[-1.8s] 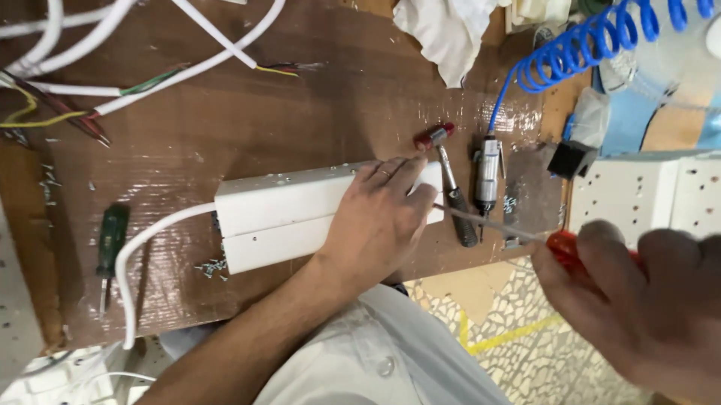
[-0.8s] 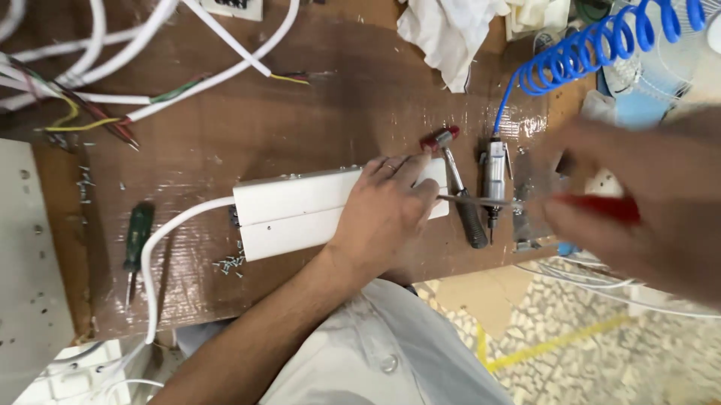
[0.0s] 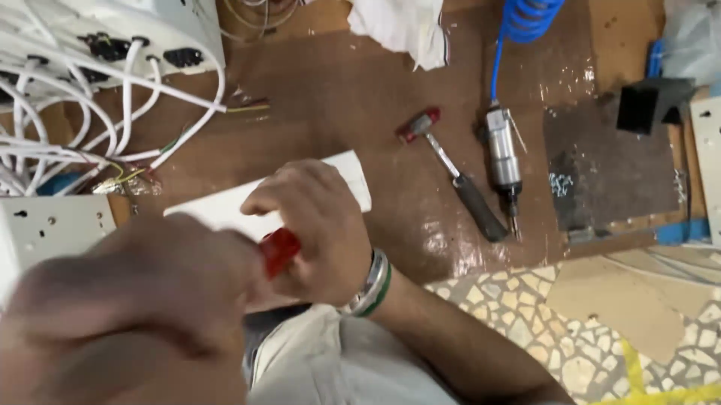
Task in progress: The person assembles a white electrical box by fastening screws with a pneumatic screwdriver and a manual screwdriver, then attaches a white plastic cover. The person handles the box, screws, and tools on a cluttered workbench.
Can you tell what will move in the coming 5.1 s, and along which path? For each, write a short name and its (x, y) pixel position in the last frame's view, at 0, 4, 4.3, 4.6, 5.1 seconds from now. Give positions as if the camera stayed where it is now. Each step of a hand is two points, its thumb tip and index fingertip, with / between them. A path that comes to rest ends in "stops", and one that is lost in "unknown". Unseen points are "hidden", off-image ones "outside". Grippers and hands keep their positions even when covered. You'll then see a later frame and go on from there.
white metal electrical box with cable: (265, 214) (269, 209) (265, 204) (224, 198) (224, 198)
red-handled manual screwdriver: (276, 250) hidden (302, 286) (106, 320) (202, 321)
right hand: (228, 266)/(247, 206) (335, 246)/(328, 178) (327, 238)/(325, 170) (323, 232)/(333, 168) (352, 290)/(346, 295)

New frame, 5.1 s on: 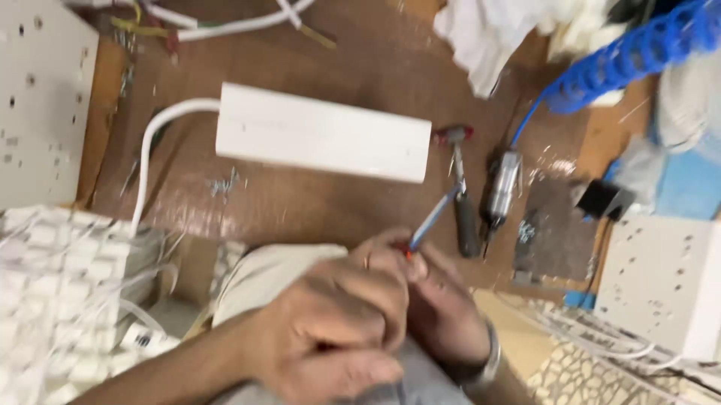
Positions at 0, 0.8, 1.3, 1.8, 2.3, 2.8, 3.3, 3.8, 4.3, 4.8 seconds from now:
white metal electrical box with cable: (323, 133) (335, 159) (331, 134) (329, 131) (330, 162) stops
red-handled manual screwdriver: (412, 245) (440, 248) (445, 247) (443, 245) (429, 215) (387, 223) stops
silver pneumatic screwdriver with blue hose: (502, 194) (502, 194) (502, 194) (502, 194) (502, 194) (518, 191) (561, 199) (509, 196) (535, 196) (562, 197)
left hand: (395, 377)/(335, 377) (390, 201)/(404, 150) (391, 134)/(410, 84) (389, 129)/(407, 86) (387, 198)/(414, 167) (385, 208)/(406, 160) (386, 213)/(397, 155) (389, 208)/(399, 159) (387, 189)/(400, 178) (389, 204)/(403, 213)
right hand: (415, 265)/(402, 269) (421, 243)/(433, 226) (403, 240)/(408, 228) (401, 240)/(404, 229) (410, 226)/(430, 213) (501, 185)/(523, 187) (558, 185)/(540, 173) (500, 177)/(504, 153) (569, 186)/(559, 150) (685, 186)/(622, 140)

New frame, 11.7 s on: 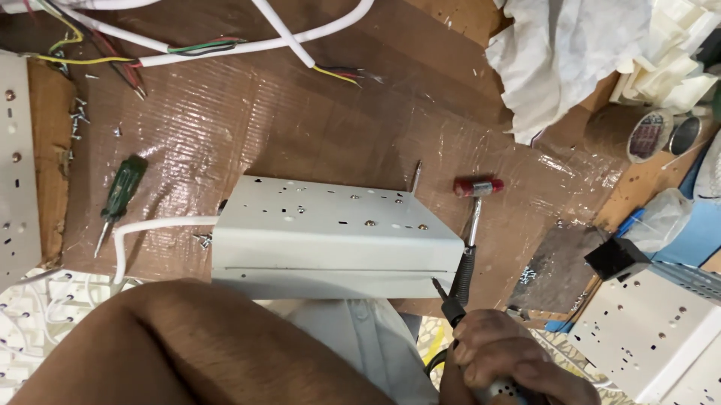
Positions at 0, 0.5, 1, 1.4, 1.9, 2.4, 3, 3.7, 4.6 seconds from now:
white metal electrical box with cable: (336, 240) (336, 240) (336, 240) (336, 240) (345, 260) (350, 281) (356, 262) (329, 292) (329, 217)
silver pneumatic screwdriver with blue hose: (490, 366) (486, 371) (492, 372) (653, 379) (613, 309) (541, 242) (512, 221) (487, 214) (519, 205)
right hand: (523, 391)/(525, 369) (512, 393)/(519, 387) (484, 384)/(508, 368) (564, 296)/(619, 344) (602, 285)/(608, 281) (517, 249)/(562, 239) (489, 233)/(525, 228) (465, 220)/(509, 206) (497, 223)/(519, 207)

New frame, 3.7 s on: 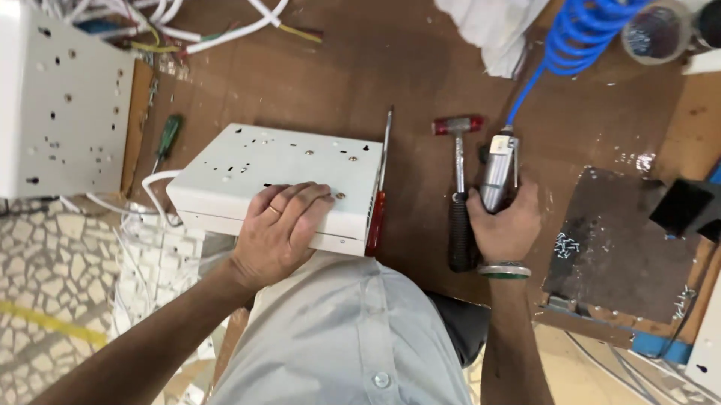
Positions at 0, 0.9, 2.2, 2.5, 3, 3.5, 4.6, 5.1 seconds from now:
white metal electrical box with cable: (279, 187) (284, 137) (264, 155) stops
silver pneumatic screwdriver with blue hose: (497, 180) (530, 163) (333, 209) (338, 204) (442, 214) (320, 195) (283, 174) (241, 190)
left hand: (332, 225)/(331, 198) (366, 180)/(338, 106) (276, 235)/(272, 208) (286, 234)/(279, 194) (86, 164)/(56, 146) (177, 218)/(173, 210) (248, 202)/(254, 201) (229, 210)/(229, 207)
right hand: (472, 188)/(522, 169) (507, 186)/(536, 170) (346, 213)/(355, 199) (360, 211)/(357, 215) (410, 204)/(392, 165) (301, 178)/(291, 138) (260, 164)/(259, 138) (213, 158)/(219, 122)

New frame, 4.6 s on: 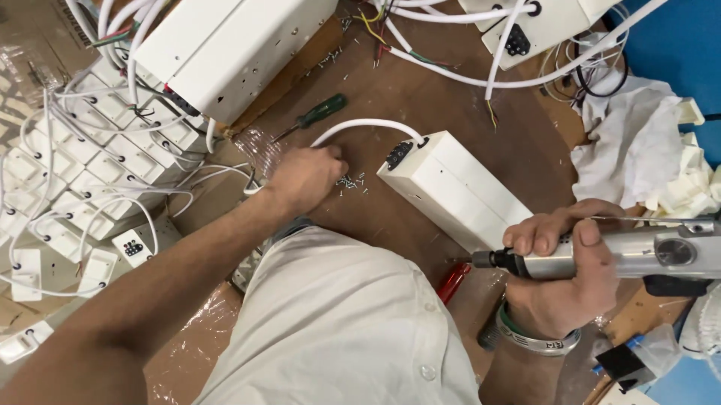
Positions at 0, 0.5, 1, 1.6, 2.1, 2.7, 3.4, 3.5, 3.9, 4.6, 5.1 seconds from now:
white metal electrical box with cable: (456, 194) (456, 194) (456, 194) (456, 194) (456, 194) (493, 176) (488, 162) (488, 161) (488, 163) (493, 160) (514, 203)
silver pneumatic screwdriver with blue hose: (620, 254) (659, 266) (659, 267) (659, 262) (596, 248) (534, 195) (497, 198) (498, 195) (500, 191) (519, 168) (715, 279)
small silver screw: hidden (389, 184) (449, 221) (455, 215) (478, 168) (472, 129) (459, 144) (461, 140) (462, 137) (471, 120) (466, 173)
left hand: (330, 176)/(329, 178) (379, 193)/(383, 191) (436, 223)/(449, 218) (444, 222)/(466, 194) (464, 185)/(494, 136) (465, 196)/(476, 130) (464, 182)/(472, 124) (464, 183)/(473, 123) (460, 186)/(474, 124) (469, 181)/(477, 121) (475, 185)/(493, 147)
right hand: (591, 231)/(586, 211) (667, 241)/(663, 218) (673, 245)/(657, 217) (659, 246)/(648, 209) (546, 209)/(571, 188) (507, 177)/(491, 197) (474, 212)/(493, 194) (461, 215)/(501, 186) (460, 204)/(502, 184) (495, 169)/(517, 170) (681, 253)/(687, 243)

